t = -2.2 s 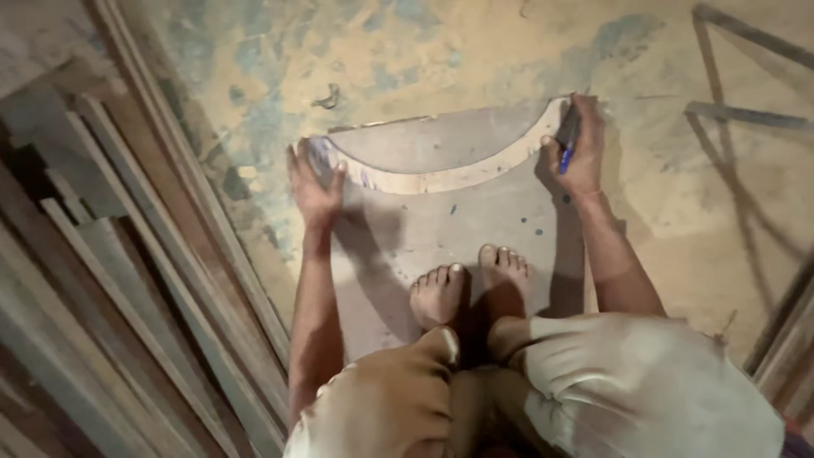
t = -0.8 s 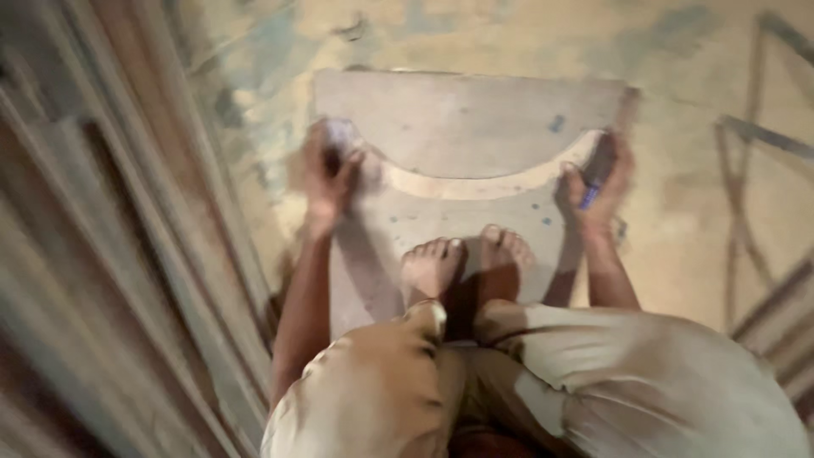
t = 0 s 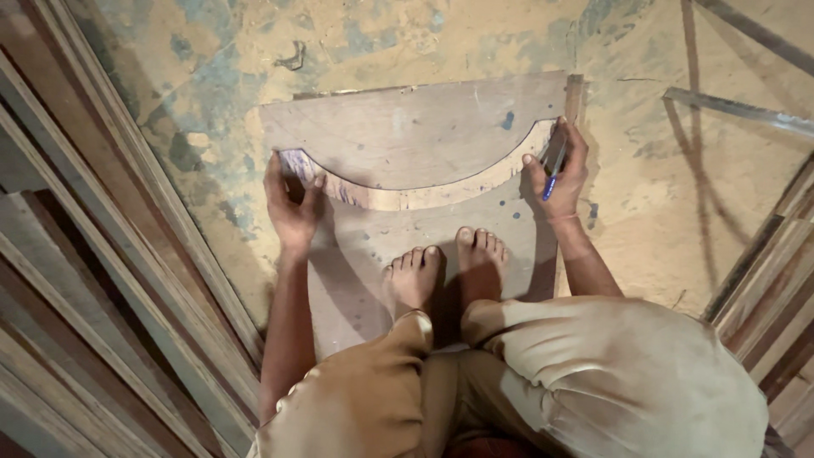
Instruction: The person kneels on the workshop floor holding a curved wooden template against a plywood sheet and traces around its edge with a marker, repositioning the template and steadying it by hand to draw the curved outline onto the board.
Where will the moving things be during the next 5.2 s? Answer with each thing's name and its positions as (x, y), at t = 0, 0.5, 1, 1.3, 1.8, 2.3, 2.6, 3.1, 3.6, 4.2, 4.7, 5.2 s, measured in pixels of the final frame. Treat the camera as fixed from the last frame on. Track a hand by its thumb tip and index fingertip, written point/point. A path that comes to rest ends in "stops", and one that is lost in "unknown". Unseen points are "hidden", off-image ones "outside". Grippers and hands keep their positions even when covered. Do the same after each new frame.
blue marker pen: (555, 176) (557, 173) (560, 170) (560, 171) (555, 174) (556, 176) (555, 178) (558, 173) (559, 176) (433, 151) (308, 122) (341, 157)
left hand: (321, 177)/(273, 151) (324, 176)/(276, 149) (326, 176)/(278, 148) (326, 176)/(279, 146) (325, 178)/(280, 152) (322, 177)/(276, 153) (320, 177)/(275, 153) (323, 177)/(279, 150) (456, 231)/(439, 193) (448, 238)/(444, 204) (448, 227)/(444, 189) (458, 228)/(444, 193)
right hand: (526, 154)/(568, 122) (530, 156)/(568, 122) (529, 155)/(570, 122) (529, 155)/(571, 122) (530, 156)/(568, 124) (527, 157)/(567, 124) (528, 158)/(568, 127) (529, 157)/(571, 126) (532, 159)/(571, 126) (393, 149)/(388, 135) (289, 140)/(284, 137) (320, 158)/(313, 153)

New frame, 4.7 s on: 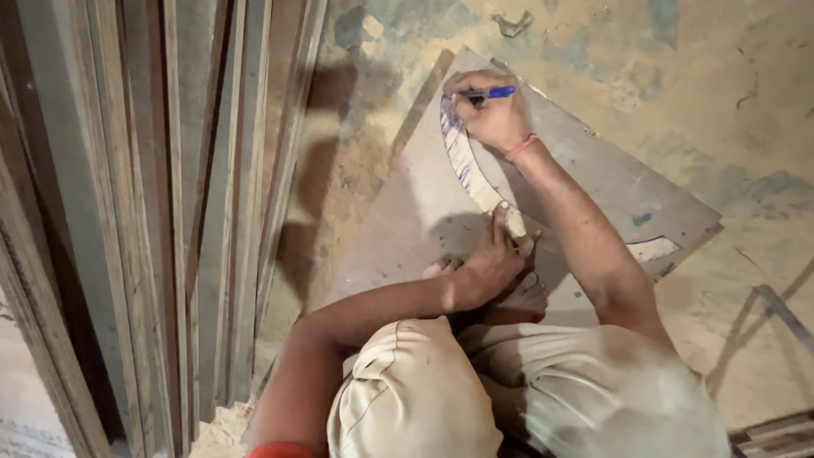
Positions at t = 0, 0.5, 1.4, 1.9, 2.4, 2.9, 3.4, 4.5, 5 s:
blue marker pen: (487, 93) (492, 143) (570, 248) (532, 219) (641, 256) (673, 245) (687, 243) (659, 301) (633, 299)
left hand: (514, 259)/(536, 227) (524, 267)/(533, 231) (499, 265)/(524, 231) (493, 267)/(516, 231) (485, 259)/(519, 229) (482, 253)/(516, 226) (483, 247)/(515, 224) (507, 216)/(513, 227) (516, 223)/(523, 240)
right hand: (459, 95)/(456, 89) (474, 131)/(472, 123) (557, 246)/(556, 242) (514, 216)/(515, 214) (636, 255)/(637, 262) (657, 250)/(657, 243) (660, 244)/(661, 234) (658, 268)/(661, 266) (639, 270)/(643, 269)

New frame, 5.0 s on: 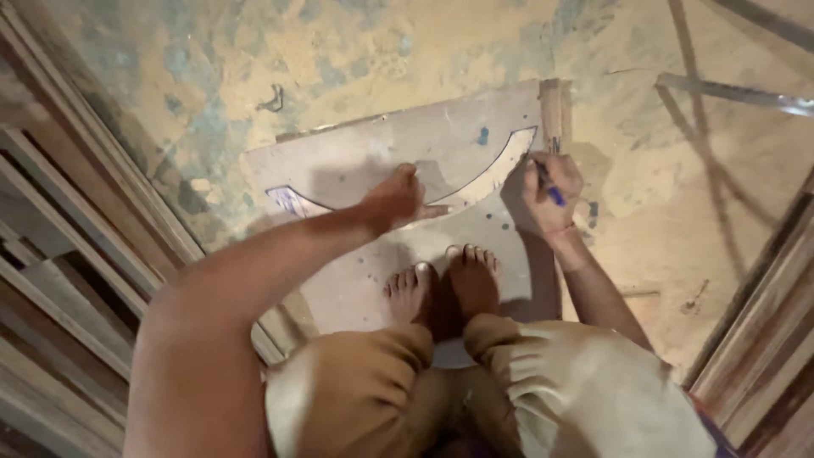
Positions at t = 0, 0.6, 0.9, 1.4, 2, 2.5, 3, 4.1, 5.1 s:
curved wooden template: (420, 211) (428, 209) (432, 207) (448, 204) (449, 203) (441, 199) (433, 205) (422, 205) (421, 252)
blue marker pen: (549, 186) (425, 270) (375, 254) (299, 229) (298, 230) (428, 274) (580, 188) (515, 349) (541, 217)
left hand: (423, 207)/(444, 211) (430, 206)/(451, 204) (447, 196)/(456, 190) (457, 202)/(442, 190) (460, 203)/(442, 191) (451, 195)/(440, 186) (433, 198)/(431, 201) (301, 200)/(265, 178) (314, 244)/(276, 228)
right hand: (532, 160)/(534, 157) (420, 255)/(410, 239) (369, 250)/(351, 236) (297, 216)/(273, 196) (295, 216)/(272, 194) (419, 258)/(404, 248) (539, 178)/(534, 172) (476, 348)/(463, 340) (521, 201)/(549, 168)

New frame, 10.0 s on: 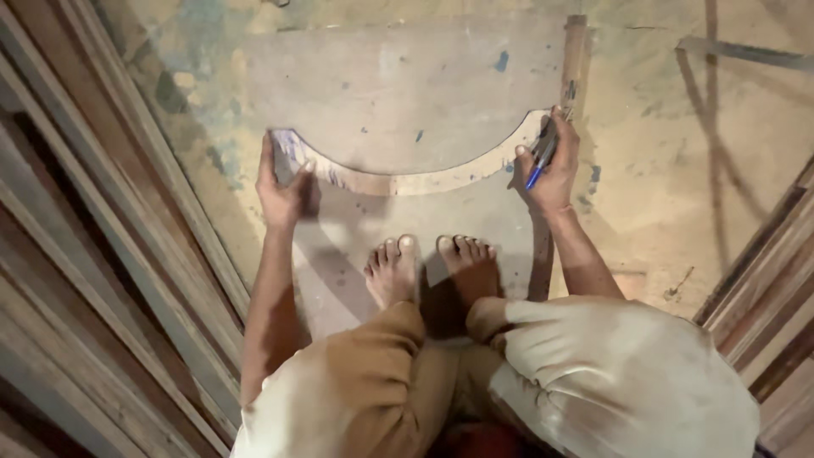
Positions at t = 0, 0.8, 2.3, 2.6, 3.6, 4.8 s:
blue marker pen: (539, 165) (484, 207) (334, 122) (331, 130) (514, 147) (559, 94)
left hand: (310, 166)/(268, 133) (439, 223)/(421, 185) (445, 220)/(429, 175) (439, 215)/(422, 176) (434, 229)/(420, 181) (426, 230)/(415, 184)
right hand: (522, 146)/(558, 112) (468, 193)/(475, 166) (307, 130)/(304, 126) (310, 134)/(306, 130) (519, 149)/(509, 143) (540, 109)/(536, 101)

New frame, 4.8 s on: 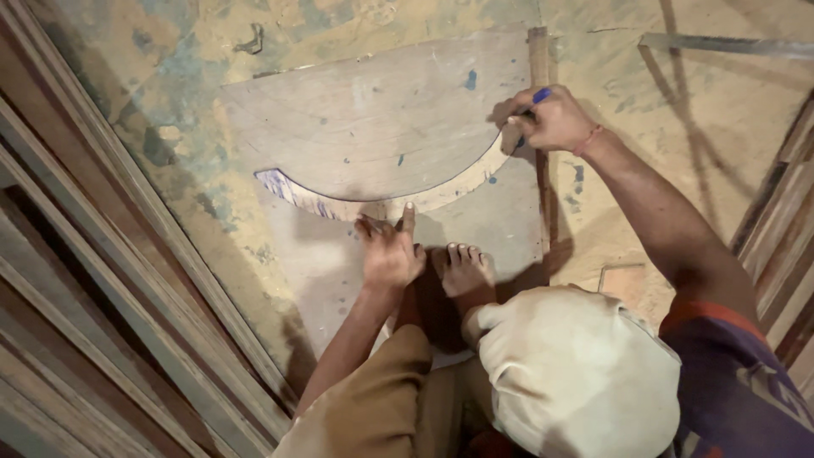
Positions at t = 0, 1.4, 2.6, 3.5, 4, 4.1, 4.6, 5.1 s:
curved wooden template: (397, 209) (407, 206) (425, 198) (434, 193) (424, 193) (417, 195) (406, 196) (404, 194)
blue marker pen: (533, 102) (533, 187) hidden (299, 228) (403, 263) (411, 262) (454, 280) (500, 298)
left hand: (421, 249)/(404, 204) (386, 194)/(435, 202) (441, 182)/(435, 173) (440, 183)/(442, 180) (422, 183)/(442, 176) (413, 183)/(436, 175) (245, 203)/(253, 181) (298, 179)/(257, 147)
right hand: (516, 119)/(511, 111) (519, 163)/(518, 156) (359, 238)/(343, 222) (298, 208)/(277, 190) (386, 244)/(368, 221) (405, 249)/(389, 225) (427, 272)/(417, 246) (451, 293)/(447, 266)

